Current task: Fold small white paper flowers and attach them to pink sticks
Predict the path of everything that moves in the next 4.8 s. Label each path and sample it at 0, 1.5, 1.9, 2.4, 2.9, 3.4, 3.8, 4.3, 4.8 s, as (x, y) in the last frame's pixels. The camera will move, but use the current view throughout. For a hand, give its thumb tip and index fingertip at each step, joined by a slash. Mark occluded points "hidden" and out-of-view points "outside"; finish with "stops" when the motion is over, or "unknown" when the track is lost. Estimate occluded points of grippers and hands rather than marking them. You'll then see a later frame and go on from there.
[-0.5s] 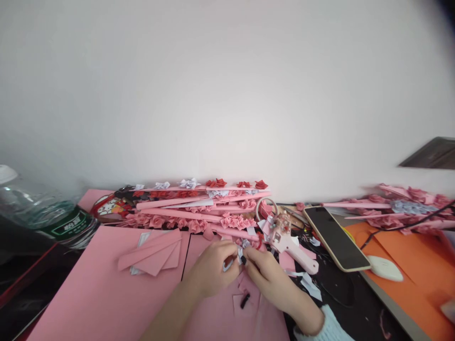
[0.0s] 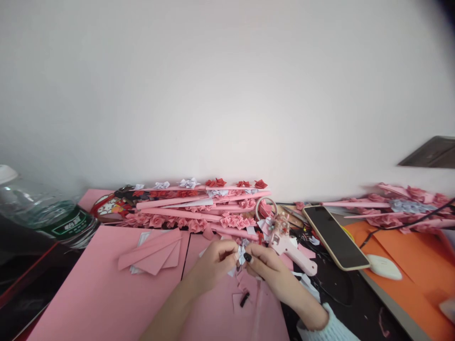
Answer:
left hand: (240, 255)/(232, 266) (244, 255)/(237, 264) (243, 252)/(240, 265) (244, 255)/(237, 266) (252, 252)/(240, 265) (248, 246)/(247, 259) (244, 246)/(243, 261) (242, 245)/(237, 261) (246, 246)/(240, 261)
right hand: (246, 257)/(251, 268) (247, 247)/(251, 265) (245, 249)/(252, 265) (247, 247)/(258, 268) (247, 250)/(253, 266) (250, 248)/(253, 264) (250, 247)/(247, 259) (252, 252)/(244, 248) (251, 249)/(253, 263)

